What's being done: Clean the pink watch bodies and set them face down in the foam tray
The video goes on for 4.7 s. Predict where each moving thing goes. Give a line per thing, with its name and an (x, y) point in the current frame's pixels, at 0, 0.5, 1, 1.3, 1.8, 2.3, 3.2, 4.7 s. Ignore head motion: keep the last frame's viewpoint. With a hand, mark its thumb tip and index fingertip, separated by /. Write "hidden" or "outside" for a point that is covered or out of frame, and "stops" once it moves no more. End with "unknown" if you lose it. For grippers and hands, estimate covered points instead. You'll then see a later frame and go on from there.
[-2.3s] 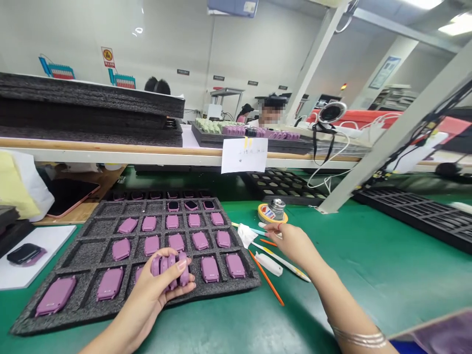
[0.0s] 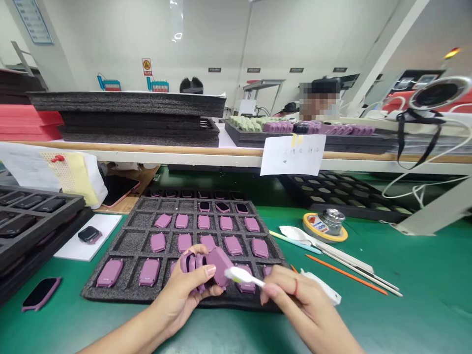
white and yellow toothbrush: (273, 289) (337, 270) (334, 278) stops
stack of pink watch bodies: (208, 267) (214, 280) (211, 280) (205, 276) (210, 280) (221, 289) (230, 293) (227, 318)
left hand: (216, 262)/(203, 250) (219, 280)/(211, 263) (221, 275)/(213, 262) (228, 282)/(213, 262) (234, 302)/(214, 259) (212, 256)/(221, 271) (207, 254)/(226, 264) (240, 323)/(248, 294)
right hand: (264, 266)/(269, 296) (298, 246)/(308, 264) (217, 313)/(204, 253) (218, 289)/(202, 255) (222, 292)/(209, 256) (207, 306)/(211, 240) (211, 305)/(228, 234) (211, 340)/(212, 245)

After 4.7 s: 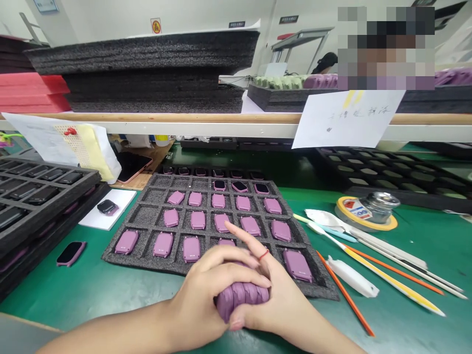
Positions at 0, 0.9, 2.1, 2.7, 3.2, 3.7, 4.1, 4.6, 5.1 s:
stack of pink watch bodies: (242, 298) (246, 276) (240, 282) (233, 276) (238, 283) (233, 291) (233, 289) (235, 287) (237, 292)
left hand: (257, 305)/(268, 277) (243, 267)/(246, 258) (256, 287)/(249, 254) (265, 304)/(244, 257) (275, 333)/(244, 255) (267, 328)/(250, 264) (261, 312)/(251, 268) (260, 314)/(250, 261) (263, 316)/(257, 270)
right hand: (224, 317)/(227, 223) (227, 289)/(256, 213) (225, 289)/(243, 229) (221, 289)/(224, 237) (221, 296)/(239, 227) (248, 352)/(266, 224) (252, 293)/(227, 244) (262, 240)/(223, 235) (239, 306)/(225, 228)

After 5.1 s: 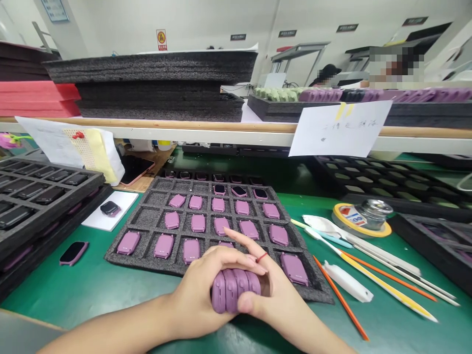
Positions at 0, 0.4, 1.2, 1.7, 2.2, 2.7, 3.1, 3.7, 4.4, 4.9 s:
stack of pink watch bodies: (235, 290) (243, 283) (230, 277) (229, 276) (219, 268) (219, 270) (215, 269) (211, 272) (210, 270) (203, 261)
pink watch body: hidden hidden hidden hidden (238, 271) (235, 273) (237, 270) (234, 269) (196, 188) (199, 188)
pink watch body: hidden hidden hidden hidden hidden hidden hidden hidden (219, 271) (212, 260)
clear screen film: hidden hidden hidden hidden hidden (266, 246) (239, 270) hidden hidden hidden
left hand: (259, 313)/(254, 269) (252, 305)/(249, 247) (262, 313)/(246, 260) (256, 303)/(250, 263) (228, 253)/(250, 264) (221, 253)/(248, 264) (224, 254)/(244, 251) (224, 243)/(246, 262) (219, 251)/(233, 260) (207, 227)/(221, 252)
right hand: (237, 302)/(225, 231) (219, 303)/(245, 216) (225, 312)/(239, 231) (250, 305)/(256, 278) (279, 238)/(274, 248) (279, 270)/(273, 269) (249, 297)/(236, 287) (231, 283)/(238, 246) (192, 185)/(195, 182) (212, 285)/(223, 267)

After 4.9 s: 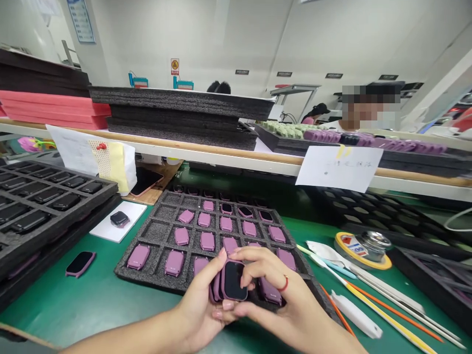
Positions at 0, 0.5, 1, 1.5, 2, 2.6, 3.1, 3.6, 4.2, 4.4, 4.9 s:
stack of pink watch bodies: (223, 281) (231, 288) (235, 291) (232, 292) (226, 285) (215, 262) (230, 286) (236, 290) (235, 290) (234, 289) hidden
pink watch body: (235, 280) (248, 287) (252, 289) (250, 286) (253, 289) (260, 253) (260, 257) stops
pink watch body: hidden hidden hidden hidden hidden (220, 259) (243, 283) (251, 289) (251, 288) (250, 285) (251, 289)
clear screen film: hidden (280, 252) (271, 257) (249, 289) hidden hidden hidden hidden hidden hidden hidden
clear screen film: hidden hidden hidden hidden hidden hidden hidden (285, 250) (248, 291) hidden hidden
left hand: (228, 247)/(240, 273) (241, 257)/(255, 278) (240, 258)/(259, 281) (241, 259)/(256, 282) (242, 257)/(247, 278) (224, 238)/(226, 253) (240, 254)/(252, 279) (242, 254)/(264, 281) (241, 254)/(256, 278) (243, 257)/(254, 280) (244, 255)/(251, 281)
right hand: (235, 307)/(248, 288) (288, 246)/(282, 252) (294, 260)/(289, 265) (274, 329)/(254, 307) (241, 317)/(250, 268) (255, 261)/(255, 244) (242, 296)/(250, 296) (304, 250)/(304, 253) (276, 321)/(251, 308) (249, 317)/(247, 291) (246, 303)/(246, 266)

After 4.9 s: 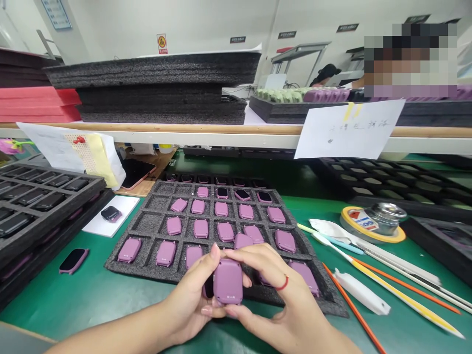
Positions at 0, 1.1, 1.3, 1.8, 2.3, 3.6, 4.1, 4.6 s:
pink watch body: (229, 282) (246, 239) stops
pink watch body: (209, 284) (223, 276) (228, 279) (232, 283) (231, 285) (234, 288) (231, 285) (229, 281)
clear screen film: hidden hidden (228, 267) (270, 234) (258, 226) (252, 232) (262, 238) hidden
left hand: (225, 244)/(238, 269) (222, 238)/(236, 276) (222, 239)/(241, 272) (225, 242)/(257, 267) (226, 243)/(255, 279) (229, 246)/(261, 282) (226, 243)/(255, 279) (223, 243)/(242, 272)
right hand: (231, 293)/(228, 255) (227, 285)/(233, 290) (239, 265)/(244, 277) (279, 253)/(284, 242) (274, 286)/(245, 253) (276, 246)/(271, 224) (277, 266)/(272, 248) unknown

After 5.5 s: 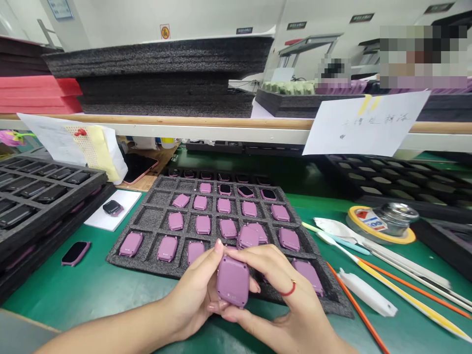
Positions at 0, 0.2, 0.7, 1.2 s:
pink watch body: (233, 281) (238, 292) (237, 282) (261, 230)
left hand: (231, 240)/(243, 270) (235, 245)/(242, 269) (233, 243)/(243, 266) (270, 300)/(255, 305)
right hand: (223, 303)/(227, 253) (221, 314)/(228, 259) (227, 300)/(231, 256) (256, 234)/(258, 220)

